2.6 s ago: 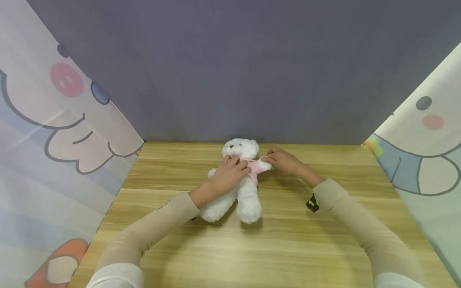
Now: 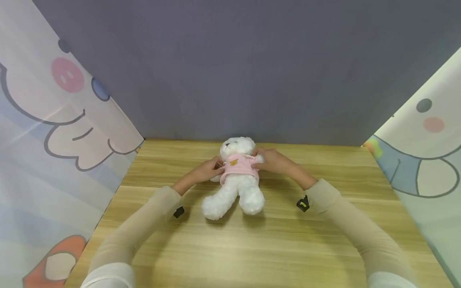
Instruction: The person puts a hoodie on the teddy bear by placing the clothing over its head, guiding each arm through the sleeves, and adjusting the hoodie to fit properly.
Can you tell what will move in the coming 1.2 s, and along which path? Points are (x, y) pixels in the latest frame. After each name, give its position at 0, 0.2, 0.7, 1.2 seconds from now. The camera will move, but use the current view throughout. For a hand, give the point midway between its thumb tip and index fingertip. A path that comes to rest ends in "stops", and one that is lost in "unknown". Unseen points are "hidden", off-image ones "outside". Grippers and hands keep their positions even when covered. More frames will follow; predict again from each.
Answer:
right hand: (253, 162) (252, 162) (262, 165) unknown

